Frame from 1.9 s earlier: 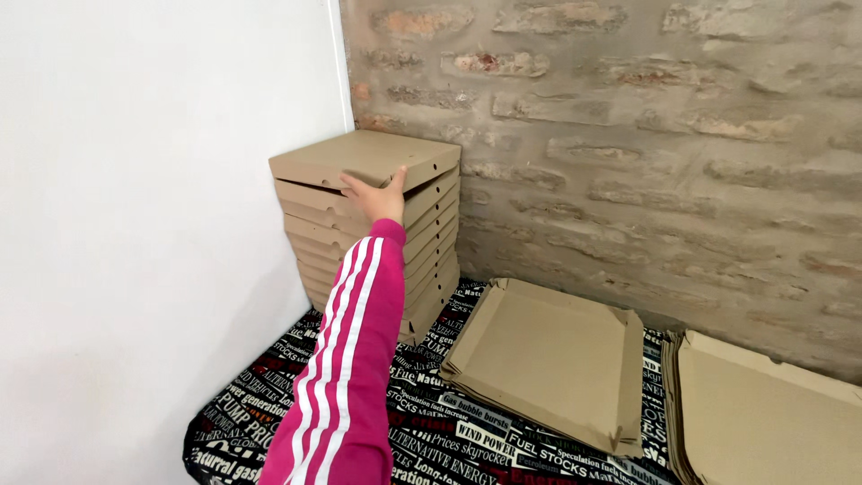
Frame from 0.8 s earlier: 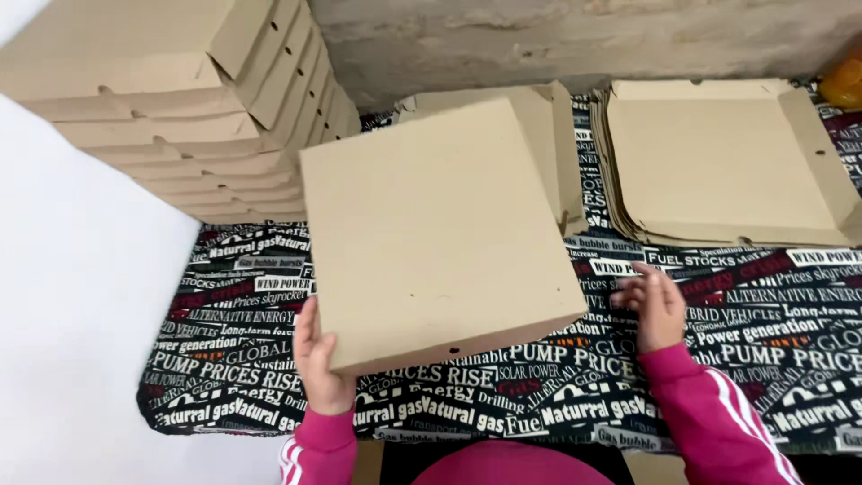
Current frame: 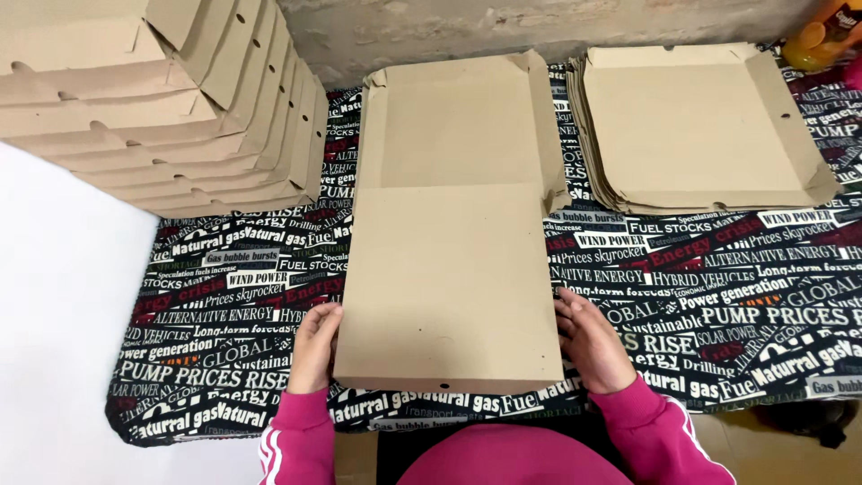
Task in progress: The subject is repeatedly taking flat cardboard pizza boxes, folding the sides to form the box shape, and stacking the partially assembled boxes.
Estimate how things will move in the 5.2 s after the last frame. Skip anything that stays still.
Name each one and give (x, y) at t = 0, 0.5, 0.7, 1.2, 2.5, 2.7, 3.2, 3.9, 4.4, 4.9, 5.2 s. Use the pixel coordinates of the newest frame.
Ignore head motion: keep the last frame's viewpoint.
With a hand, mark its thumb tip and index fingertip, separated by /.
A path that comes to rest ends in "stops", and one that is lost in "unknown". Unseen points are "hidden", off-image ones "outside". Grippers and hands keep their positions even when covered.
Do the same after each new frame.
brown cardboard pizza box lid: (448, 280) (453, 277) (452, 282) (444, 272) (691, 202) stops
left hand: (338, 313)/(338, 308) (359, 316)/(358, 293) (363, 328)/(349, 292) (362, 366)/(319, 293) (348, 378)/(346, 366) (382, 401)/(379, 389) (390, 397)/(376, 390) (387, 407)/(358, 419) (354, 242)/(351, 230) (370, 238)/(378, 217) (377, 237)/(370, 215)
right hand: (576, 308)/(563, 293) (546, 329)/(561, 288) (560, 340)/(568, 290) (605, 372)/(604, 297) (632, 358)/(642, 316) (573, 397)/(573, 341) (558, 384)/(560, 343) stops

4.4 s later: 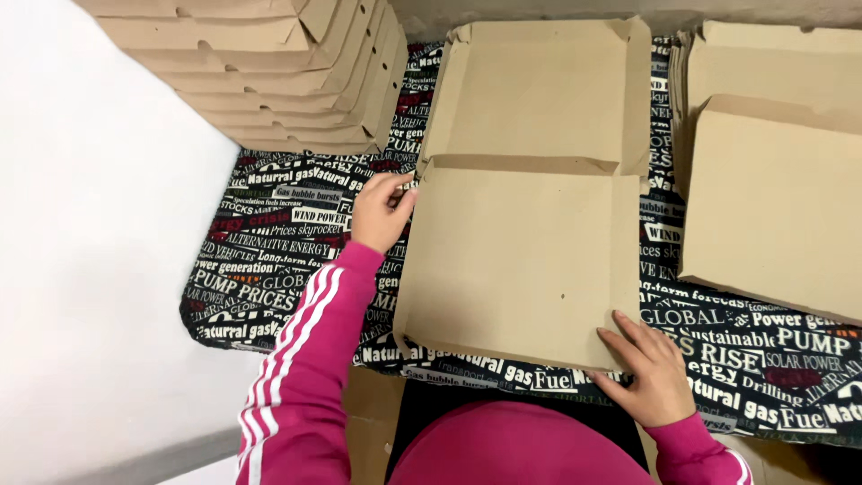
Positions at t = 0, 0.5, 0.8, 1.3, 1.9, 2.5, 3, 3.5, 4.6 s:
brown cardboard pizza box base: (521, 263) (526, 265) (520, 260) (523, 261) (523, 261) (524, 245) (533, 109) (549, 96) (548, 100)
left hand: (413, 192)/(412, 180) (427, 194)/(438, 175) (434, 193)/(431, 170) (418, 196)/(426, 150) (415, 280)/(415, 269) (395, 278)/(404, 264) (466, 190)/(452, 154) (487, 184)/(510, 175) (526, 200)/(528, 181)
right hand: (593, 374)/(603, 333) (595, 375)/(606, 334) (598, 375)/(604, 333) (598, 374)/(606, 333) (596, 375)/(604, 333) (610, 361)/(591, 336) (596, 273)/(614, 232) (618, 324)/(626, 294) (680, 296)/(669, 280)

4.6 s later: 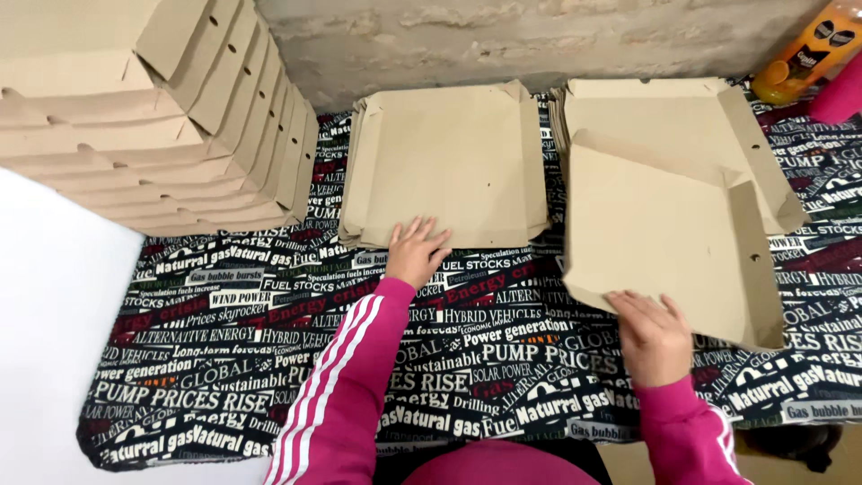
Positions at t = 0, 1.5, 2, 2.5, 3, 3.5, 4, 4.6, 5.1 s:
brown cardboard pizza box lid: (663, 240) (479, 326) (472, 324) (456, 328) (452, 333) (460, 338) (477, 341) (544, 243) (716, 127)
brown cardboard pizza box base: (448, 167) (426, 167) stops
left hand: (452, 251)/(452, 231) (387, 257)/(387, 243) (374, 268)/(357, 235) (375, 428)/(365, 399) (403, 437)/(387, 429) (406, 432)/(385, 432) (365, 391)/(352, 373) (405, 335)/(402, 322) (502, 334)/(506, 324)
right hand: (601, 321)/(589, 309) (584, 372)/(594, 323) (584, 367)/(599, 323) (641, 401)/(640, 389) (559, 439)/(587, 437) (576, 453)/(572, 437) (621, 405)/(629, 389) (682, 393)/(644, 357) (710, 222)/(718, 219)

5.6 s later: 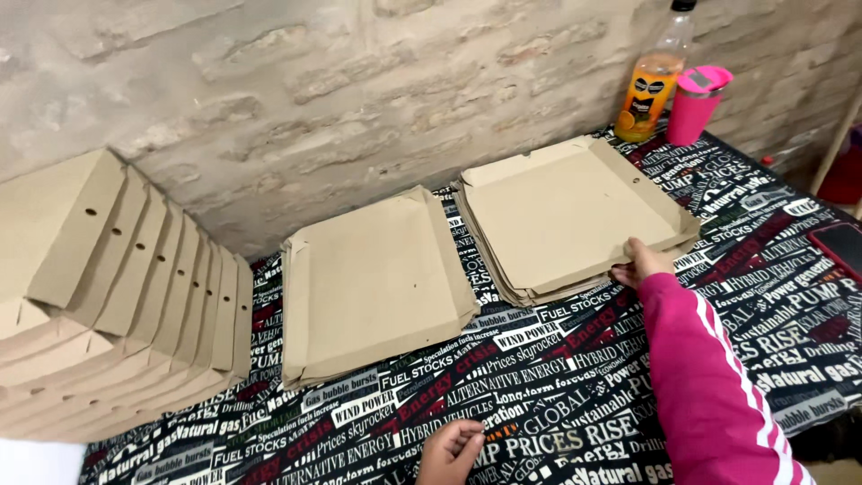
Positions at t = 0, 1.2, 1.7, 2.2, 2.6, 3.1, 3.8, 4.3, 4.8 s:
brown cardboard pizza box lid: (576, 216) (510, 256) stops
brown cardboard pizza box lid: (34, 236) outside outside outside outside (363, 422) (373, 437) (362, 421) (370, 441)
left hand: (482, 438)/(487, 432) (62, 291)/outside (14, 270)/outside outside outside outside/(265, 474) outside/(272, 482) outside/(247, 472) outside

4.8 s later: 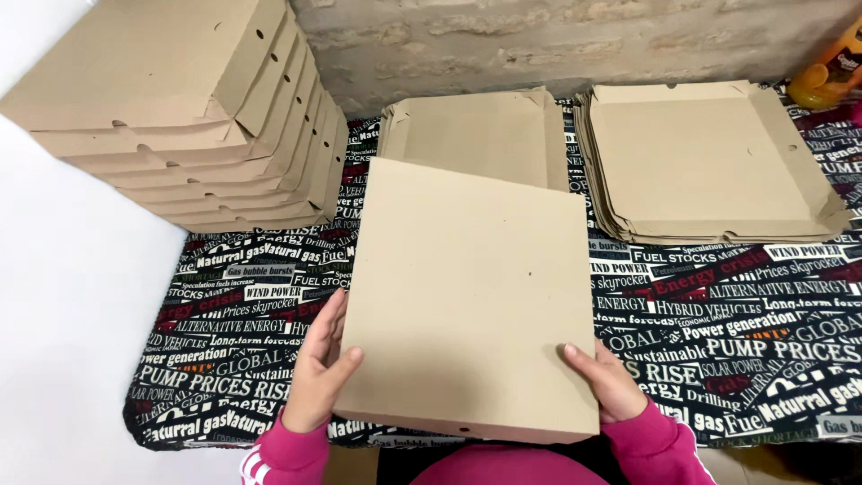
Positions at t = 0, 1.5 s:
brown cardboard pizza box lid: (471, 296) (666, 221)
left hand: (359, 347)/(339, 294) (359, 371)/(357, 357)
right hand: (569, 349)/(564, 321) (550, 404)/(560, 394)

